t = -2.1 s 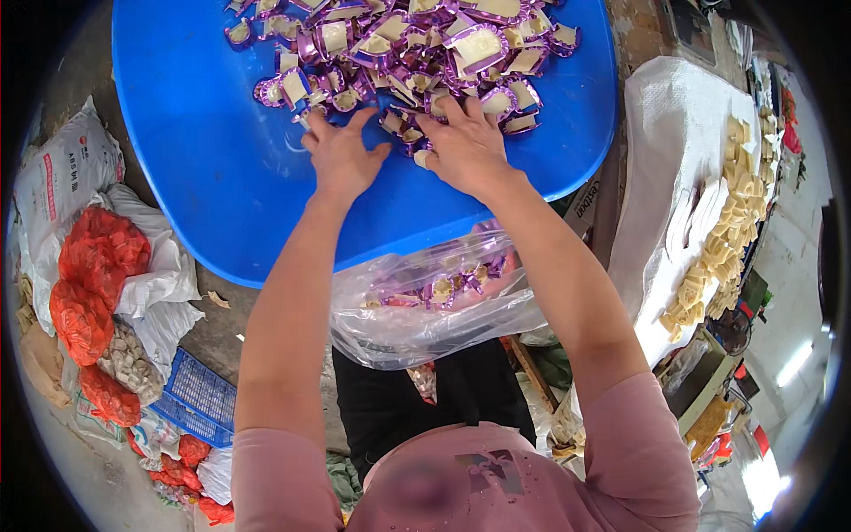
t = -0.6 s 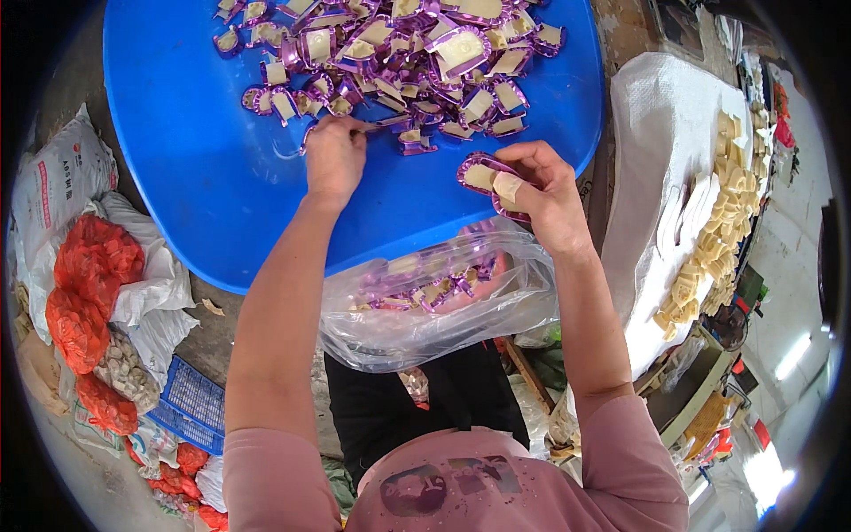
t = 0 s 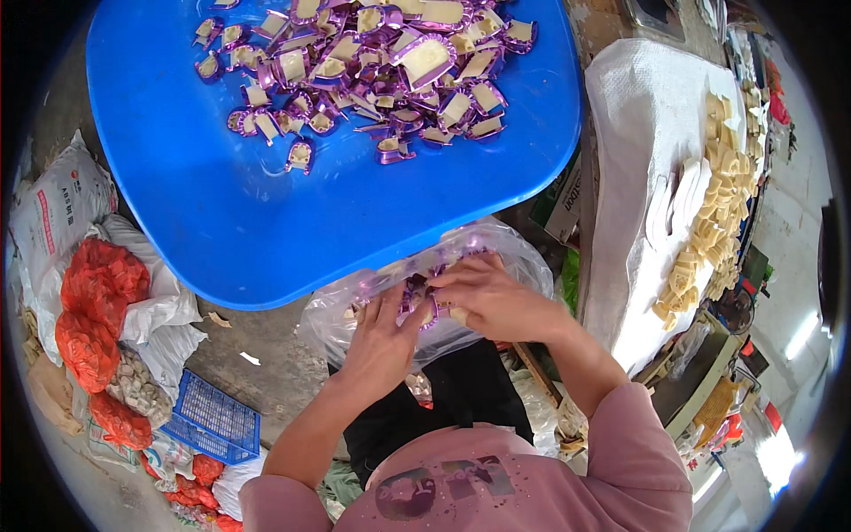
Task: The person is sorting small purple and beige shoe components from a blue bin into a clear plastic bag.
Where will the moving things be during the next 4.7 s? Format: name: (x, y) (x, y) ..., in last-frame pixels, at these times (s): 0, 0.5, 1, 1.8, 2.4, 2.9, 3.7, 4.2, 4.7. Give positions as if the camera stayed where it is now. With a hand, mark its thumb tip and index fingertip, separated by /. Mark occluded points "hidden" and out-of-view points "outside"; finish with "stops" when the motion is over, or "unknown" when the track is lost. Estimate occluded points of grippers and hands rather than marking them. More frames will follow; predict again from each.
small purple shoe parts: (394, 148) (390, 138) (359, 141) (424, 302) hidden hidden hidden hidden hidden
small purple shoe parts: (485, 112) (488, 111) (491, 109) (475, 263) hidden hidden hidden hidden hidden
large purple and beige shoe part: (424, 61) (424, 61) (424, 61) (424, 61) (415, 53) (375, 93) (363, 125) (358, 185) (365, 161)
bunch of purple shoe parts: hidden hidden hidden hidden hidden (450, 32) (437, 158) (462, 179) (463, 175)
left hand: (406, 323)/(421, 306) (398, 154)/(384, 110) (374, 168)/(368, 149) (409, 298)/(423, 272) (421, 69)/(426, 41) (346, 75)/(358, 56) (342, 132)/(367, 116) (335, 181)/(360, 172) (360, 146)/(360, 140)
right hand: (458, 301)/(443, 285) (474, 124)/(451, 94) (490, 115)/(485, 102) (490, 253)/(486, 218) (454, 60)/(470, 4) (455, 30)/(456, 2) (435, 138)/(424, 119) (471, 149)/(449, 149) (463, 160)/(454, 148)

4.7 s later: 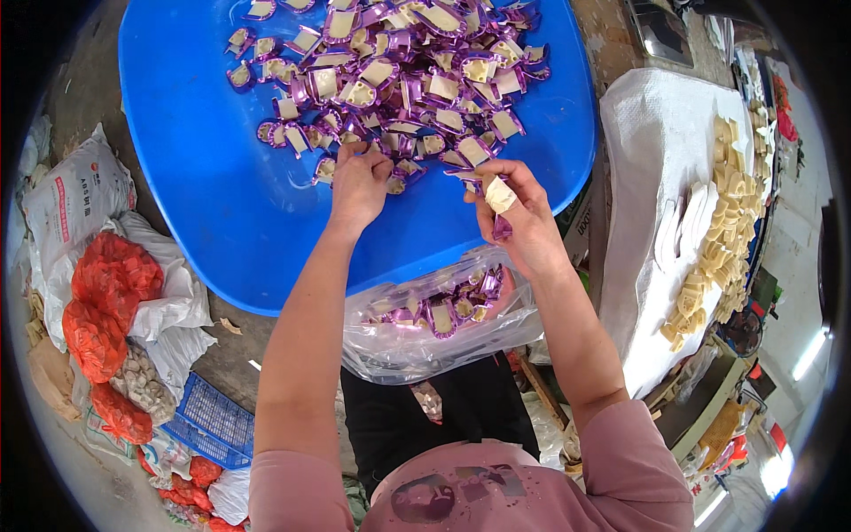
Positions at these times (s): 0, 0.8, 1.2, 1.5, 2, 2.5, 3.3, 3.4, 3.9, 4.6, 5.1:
large purple and beige shoe part: (388, 180) (429, 307) hidden hidden hidden hidden hidden hidden hidden hidden hidden
bunch of purple shoe parts: (484, 197) (463, 299) (463, 301) (463, 301) (463, 301) hidden hidden hidden hidden hidden hidden
small purple shoe parts: (326, 169) (326, 169) (326, 169) (326, 169) (341, 176) (418, 324) hidden hidden hidden hidden hidden
purple and beige shoe part: (473, 150) (473, 150) (473, 150) (456, 157) (474, 169) (493, 296) (460, 309) stops
purple and beige shoe part: hidden hidden hidden hidden hidden hidden hidden hidden hidden (391, 155) (368, 165)
purple and beige shoe part: hidden hidden hidden hidden hidden hidden hidden hidden (434, 148) (431, 161) (433, 165)
left hand: (384, 165)/(384, 159) (427, 332)/(434, 317) (384, 212)/(381, 185) (379, 190)/(372, 161) (350, 197)/(343, 168) (402, 356)/(397, 318) (398, 175)/(380, 145) (403, 171)/(378, 144) (413, 163)/(375, 137) (397, 151)/(386, 151) (357, 170)/(364, 172)
right hand: (485, 182)/(476, 170) (483, 328)/(471, 312) (471, 170)/(479, 140) (454, 167)/(458, 147) (477, 176)/(479, 155) (507, 304)/(505, 277) (446, 163)/(429, 141) (448, 161)/(427, 147) (449, 159)/(434, 138) (438, 171)/(429, 144) (438, 173)/(427, 154)

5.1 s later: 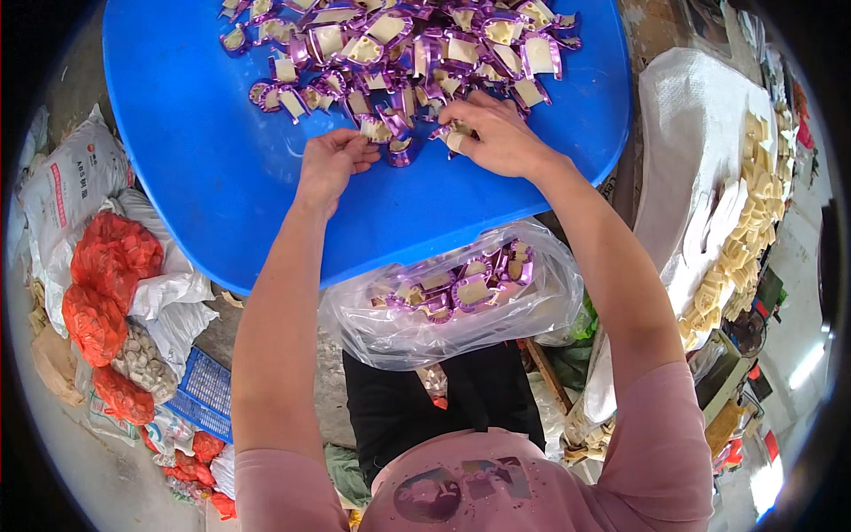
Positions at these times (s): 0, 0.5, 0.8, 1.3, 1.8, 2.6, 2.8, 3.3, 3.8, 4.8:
purple and beige shoe part: (376, 130) (387, 160) (393, 169) (402, 177) (410, 245) hidden hidden hidden hidden hidden
purple and beige shoe part: (449, 133) (415, 158) (426, 157) (426, 177) (498, 258) hidden hidden hidden hidden hidden
cluster of purple shoe parts: hidden hidden hidden hidden (394, 145) (394, 145) (388, 161) (427, 288) (454, 316) (463, 325)
purple and beige shoe part: hidden hidden hidden hidden (443, 130) (446, 138) (472, 164) (493, 276) hidden hidden
left hand: (364, 136)/(372, 138) (370, 158)/(375, 163) (372, 162)/(380, 168) (378, 165)/(385, 168) (377, 250)/(385, 247) (379, 146)/(380, 145) (374, 180)/(376, 174) (414, 306)/(413, 300) (430, 325)/(432, 320) (438, 335)/(441, 332)
right hand: (454, 142)/(443, 120) (427, 165)/(395, 148) (431, 172)/(397, 152) (428, 184)/(395, 168) (494, 266)/(473, 235) (455, 155)/(441, 139) (495, 196)/(477, 164) (508, 299)/(490, 272) (489, 292)/(478, 273) (477, 311)/(469, 304)

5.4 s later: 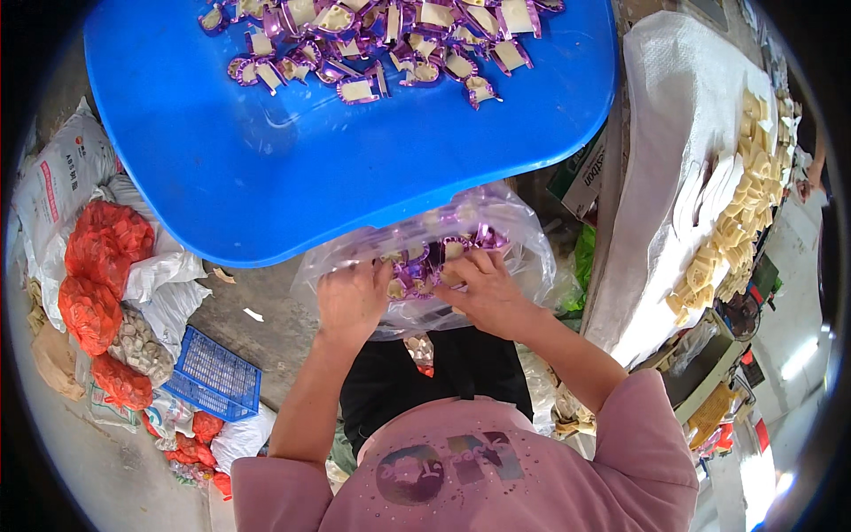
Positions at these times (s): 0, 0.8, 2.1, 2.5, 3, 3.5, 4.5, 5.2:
clear plastic bag: (428, 261) (472, 316) (437, 294) (437, 294) (437, 294) (457, 275) (438, 285) (438, 285)
bunch of purple shoe parts: (255, 73) (255, 73) (249, 66) (294, 96) (282, 132) (483, 299) hidden hidden
small purple shoe parts: hidden hidden hidden hidden hidden (299, 108) (317, 102) (321, 159)
bunch of purple shoe parts: hidden hidden hidden hidden hidden (410, 65) (416, 78) (443, 98)
left hand: (386, 266)/(373, 259) (396, 378)/(407, 319) (282, 88)/(274, 52) (287, 100)/(286, 87) (257, 119)/(283, 107) (431, 332)/(446, 309) (325, 115)/(318, 83) (325, 150)/(332, 125)
right hand: (465, 305)/(441, 289) (554, 329)/(576, 272) (444, 97)/(438, 66) (456, 94)/(454, 81) (457, 101)/(452, 89) (493, 287)/(481, 289) (429, 88)/(396, 69) (461, 85)/(446, 71)

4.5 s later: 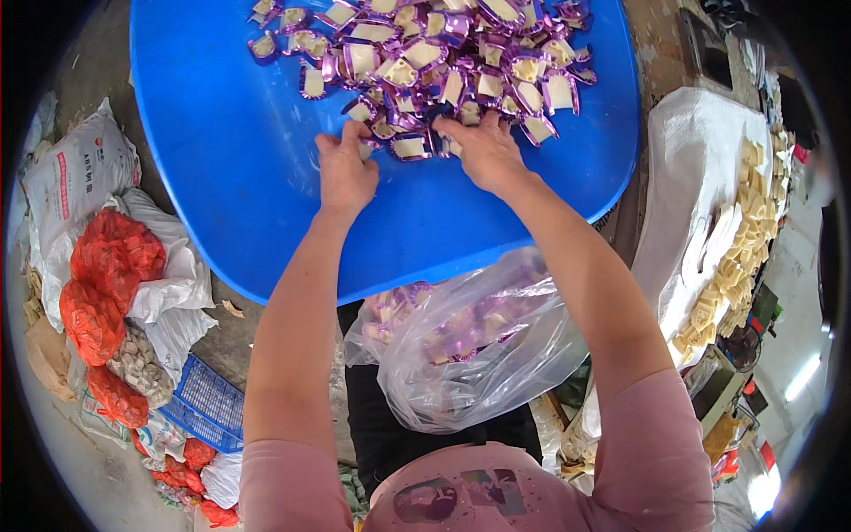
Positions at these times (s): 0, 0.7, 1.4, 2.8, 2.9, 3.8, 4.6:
small purple shoe parts: (362, 149) (375, 209) (455, 209) hidden hidden hidden hidden
bunch of purple shoe parts: (459, 136) (494, 162) (497, 248) hidden hidden hidden hidden
purple and beige shoe part: (410, 148) (410, 148) (410, 148) (435, 154) (437, 151) hidden hidden
left hand: (366, 162)/(362, 129) (377, 200)/(384, 175) (467, 223)/(466, 165) (425, 169)/(422, 131) (424, 169)/(420, 135) (465, 384)/(488, 348) (374, 73)/(375, 63)
right hand: (469, 146)/(438, 124) (509, 150)/(493, 134) (496, 228)/(469, 210) (462, 156)/(455, 130) (461, 158)/(454, 134) (541, 375)/(516, 338) (569, 79)/(569, 62)

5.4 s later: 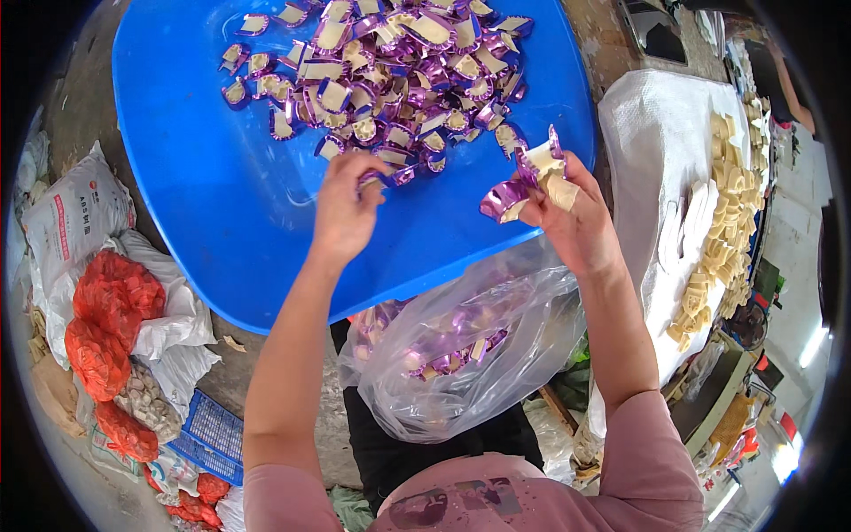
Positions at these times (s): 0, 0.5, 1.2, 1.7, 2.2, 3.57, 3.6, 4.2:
bunch of purple shoe parts: (524, 181) (522, 203) (517, 228) (512, 236) (520, 241) (492, 342) (492, 342) hidden
purple and beige shoe part: (371, 184) (394, 171) hidden hidden (394, 165) hidden hidden hidden
left hand: (373, 179)/(379, 164) (390, 184)/(393, 158) (411, 178)/(383, 153) (404, 169)/(382, 158) (391, 181)/(379, 156) (424, 350)/(445, 330) (415, 340)/(434, 313) (362, 158)/(343, 134)
right hand: (552, 178)/(538, 166) (547, 205)/(535, 192) (543, 229)/(535, 217) (539, 238)/(530, 226) (539, 248)/(529, 233) (522, 361)/(500, 335) (524, 349)/(499, 317) (417, 139)/(434, 112)

